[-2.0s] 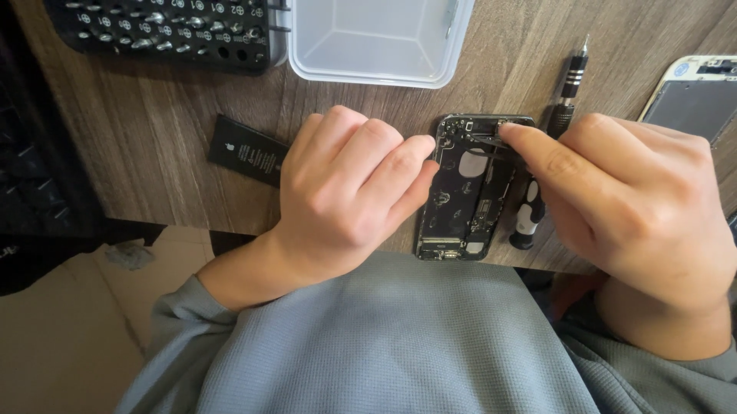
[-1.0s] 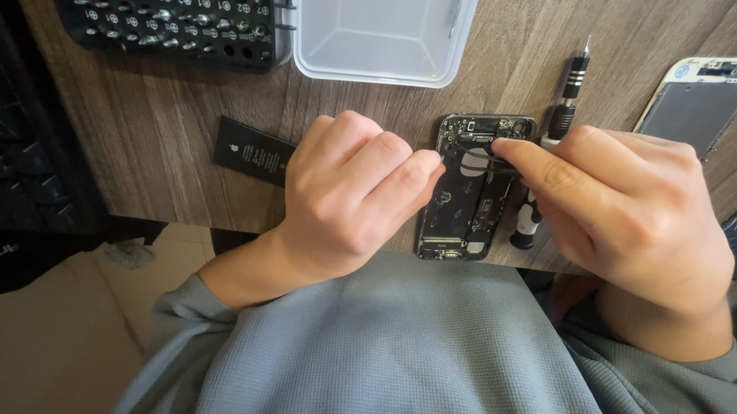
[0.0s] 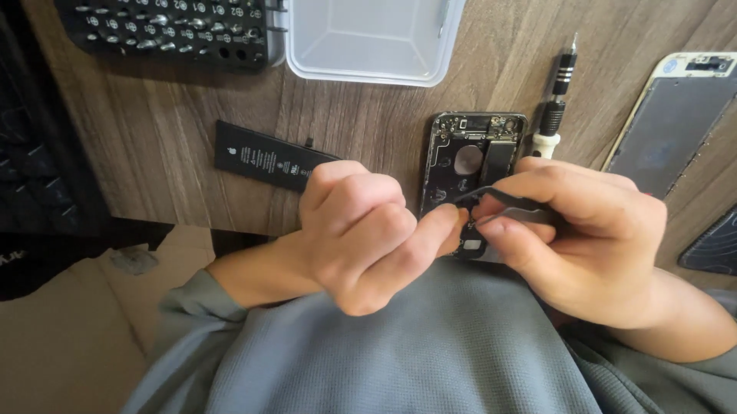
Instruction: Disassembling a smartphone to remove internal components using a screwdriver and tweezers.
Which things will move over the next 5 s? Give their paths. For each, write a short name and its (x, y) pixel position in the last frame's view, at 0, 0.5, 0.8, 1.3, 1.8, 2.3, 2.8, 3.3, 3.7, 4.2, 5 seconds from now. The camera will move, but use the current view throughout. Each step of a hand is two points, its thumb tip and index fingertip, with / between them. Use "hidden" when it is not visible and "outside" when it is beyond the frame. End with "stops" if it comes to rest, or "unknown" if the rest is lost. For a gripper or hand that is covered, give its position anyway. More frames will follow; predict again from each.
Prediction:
black curved tweezers: (524, 207) (535, 181) (538, 179) (536, 177) (544, 164) (544, 167) (543, 170) (542, 173) (540, 173) stops
left hand: (463, 225)/(449, 208) (462, 236)/(456, 220) (465, 232)/(457, 219) (476, 235)/(459, 229) (474, 230)/(455, 203) (466, 228)/(455, 198) (460, 223)/(453, 198) (458, 220)/(451, 199) (455, 221)/(452, 198) (455, 219)/(449, 198) (450, 218)/(446, 196)
right hand: (486, 217)/(490, 206) (487, 197)/(497, 183) (493, 203)/(493, 194) (491, 208)/(493, 204) (498, 193)/(499, 195) (500, 194)/(496, 189) (496, 196)/(495, 193) (493, 195)/(494, 194) stops

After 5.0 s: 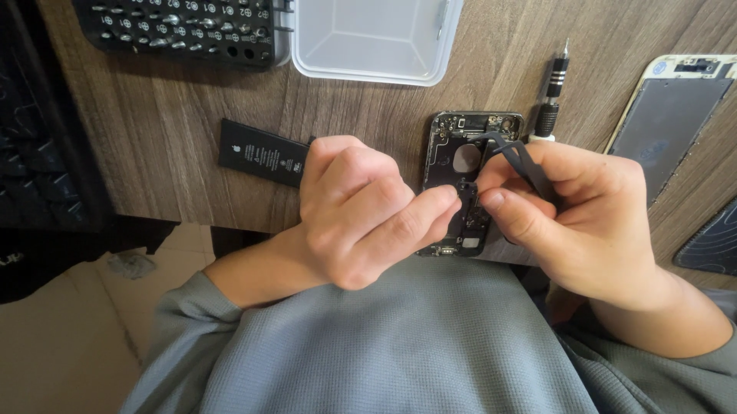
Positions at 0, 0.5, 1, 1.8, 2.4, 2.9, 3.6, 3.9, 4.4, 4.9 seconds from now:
black curved tweezers: (533, 173) (531, 179) (528, 178) (522, 181) (529, 190) (520, 223) (531, 205) (533, 204) (525, 215) (508, 128)
small black phone component: (468, 190) (461, 183) (460, 183) (456, 183) (448, 200) (454, 200) (463, 200) (466, 194) (472, 188) hidden
left hand: (450, 209)/(446, 189) (446, 192)/(444, 173) (443, 186)/(444, 170) (442, 184)/(442, 170) (444, 182)/(439, 197) (453, 201)/(448, 202) (463, 208)/(452, 185) (455, 200)/(451, 182) (459, 198)/(454, 174) (425, 137)/(420, 139)
right hand: (488, 192)/(487, 189) (490, 191)/(485, 178) (489, 192)/(482, 178) (486, 194)/(477, 181) (485, 194)/(481, 183) (473, 203)/(461, 195) (476, 193)/(477, 186) (480, 190)/(484, 180) (492, 188)/(493, 177) (495, 95)/(486, 115)

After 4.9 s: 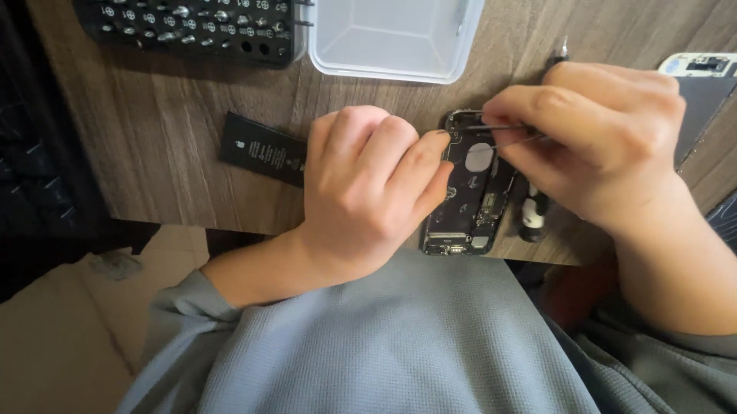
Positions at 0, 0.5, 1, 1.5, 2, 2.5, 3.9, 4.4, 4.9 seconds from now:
open black smartphone chassis: (473, 183) (472, 180) (474, 181) (475, 182) (475, 183) (469, 195) (469, 195) (464, 203) (427, 319)
black curved tweezers: (521, 130) (514, 141) (589, 94) (527, 141) (652, 80) hidden hidden hidden hidden
black and white precision screwdriver: (534, 207) (534, 207) (534, 207) (534, 207) (534, 207) (534, 207) (534, 207) (534, 207) (575, 255)
left hand: (441, 140)/(436, 142) (443, 134)/(454, 136) (432, 132)/(457, 133) (446, 135)/(452, 141) (427, 136)/(455, 147) (439, 188)/(447, 190) (437, 273)/(434, 277) (421, 267)/(417, 276) (400, 369)/(417, 364)
right hand: (508, 97)/(498, 117) (498, 104)/(491, 119) (536, 79)/(532, 84) (509, 119)/(490, 121) (599, 75)/(597, 57) unknown

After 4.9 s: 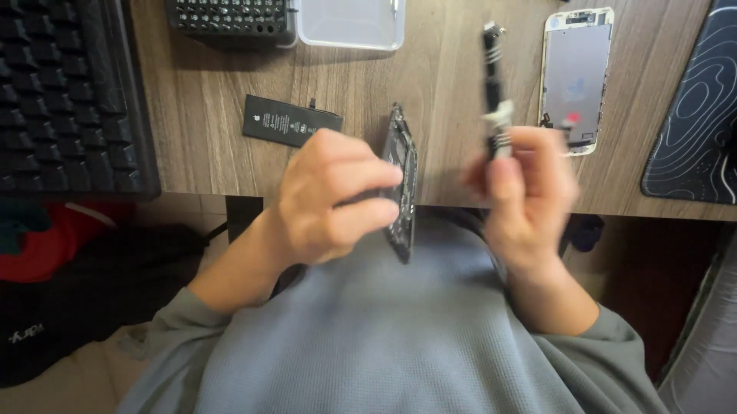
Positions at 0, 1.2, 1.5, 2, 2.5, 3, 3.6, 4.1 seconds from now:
open black smartphone chassis: (400, 182) (426, 187) (422, 185) (389, 152) (391, 163) (399, 169) (404, 173) (409, 174)
black and white precision screwdriver: (497, 115) (572, 126) (555, 111) (617, 97) (591, 104) (580, 105) (485, 126) (476, 128)
left hand: (379, 206)/(393, 203) (441, 278)/(446, 151) (460, 233)/(433, 139) (414, 219)/(388, 73) (424, 204)/(401, 81) (428, 205)/(407, 84) (427, 202)/(413, 82) (425, 195)/(416, 86)
right hand: (504, 155)/(497, 149) (538, 185)/(505, 163) (530, 172)/(503, 151) (636, 138)/(652, 111) (648, 136)/(687, 109) (634, 120)/(664, 122) (516, 134)/(543, 130) (502, 132)/(528, 131)

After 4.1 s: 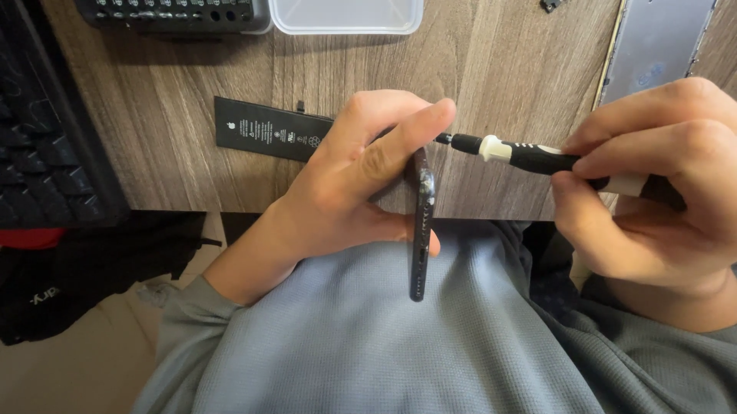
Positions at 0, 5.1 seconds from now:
open black smartphone chassis: (421, 216) (403, 205)
left hand: (441, 242)/(436, 111) (435, 261)/(434, 120)

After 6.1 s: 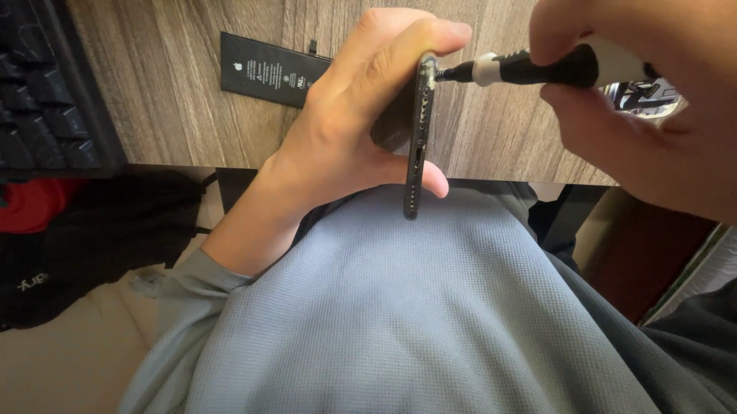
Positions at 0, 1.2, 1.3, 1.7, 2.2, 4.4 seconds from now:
open black smartphone chassis: (419, 135) (427, 144) (428, 144) (428, 141) (427, 141) (390, 130)
black and white precision screwdriver: (512, 69) (487, 98) (490, 99) (495, 74) (503, 70) (672, 103)
left hand: (451, 193)/(452, 36) (459, 199)/(430, 45) (461, 199)/(431, 46) (458, 205)/(447, 60) (456, 204)/(441, 57) (458, 199)/(412, 49)
right hand: (604, 219)/(593, 211) (490, 114)/(516, 84) (492, 113)/(515, 87) (510, 105)/(547, 105) (608, 120)/(598, 138) outside

